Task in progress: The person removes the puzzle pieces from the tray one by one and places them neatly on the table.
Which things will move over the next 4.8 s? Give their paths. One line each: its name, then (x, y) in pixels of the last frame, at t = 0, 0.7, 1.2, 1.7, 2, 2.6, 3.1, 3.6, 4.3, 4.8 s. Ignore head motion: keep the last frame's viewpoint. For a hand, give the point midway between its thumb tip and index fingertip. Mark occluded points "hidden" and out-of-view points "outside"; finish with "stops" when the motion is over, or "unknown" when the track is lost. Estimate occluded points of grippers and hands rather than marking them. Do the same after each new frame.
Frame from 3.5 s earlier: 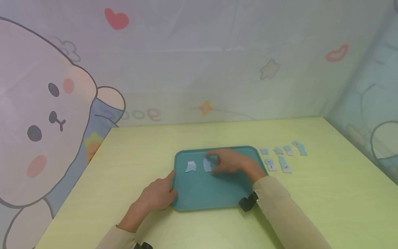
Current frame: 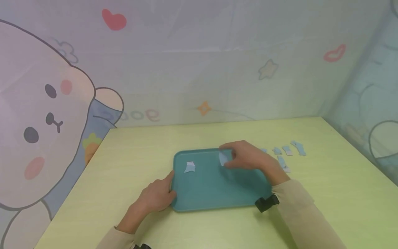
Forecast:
elongated light blue puzzle piece: (223, 159) (234, 157) (245, 155) (257, 154) (263, 151) (271, 147) (282, 144) (292, 146) (296, 153) (295, 159)
right hand: (220, 155) (229, 153) (240, 153) (251, 152) (256, 150) (265, 146) (274, 143) (283, 145) (287, 151) (286, 156)

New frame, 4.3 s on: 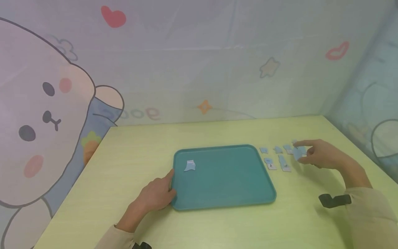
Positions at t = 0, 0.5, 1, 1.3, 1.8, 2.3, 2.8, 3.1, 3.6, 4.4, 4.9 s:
elongated light blue puzzle piece: (298, 154) (296, 160) (296, 162) (296, 162) (297, 165) stops
right hand: (288, 152) (287, 157) (286, 159) (286, 159) (287, 157) (275, 149) (252, 147) (237, 146) (216, 149) (199, 159) (194, 163)

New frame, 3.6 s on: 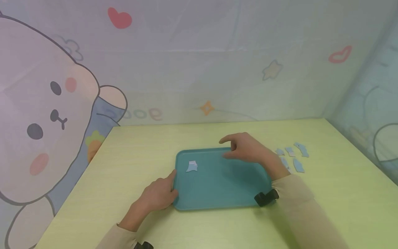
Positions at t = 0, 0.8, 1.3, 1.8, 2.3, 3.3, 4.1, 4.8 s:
light blue puzzle piece with white edge: (192, 166) (192, 166) (192, 166) (192, 166) (192, 166) (218, 150) (241, 149) (259, 150)
right hand: (219, 149) (201, 159) (196, 163) (194, 164) (194, 162) (218, 148) (240, 148) (258, 148)

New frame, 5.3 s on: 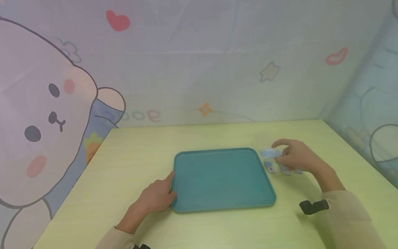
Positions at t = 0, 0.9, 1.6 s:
light blue puzzle piece with white edge: (270, 154) (300, 152) (311, 161)
right hand: (268, 152) (295, 152) (306, 159)

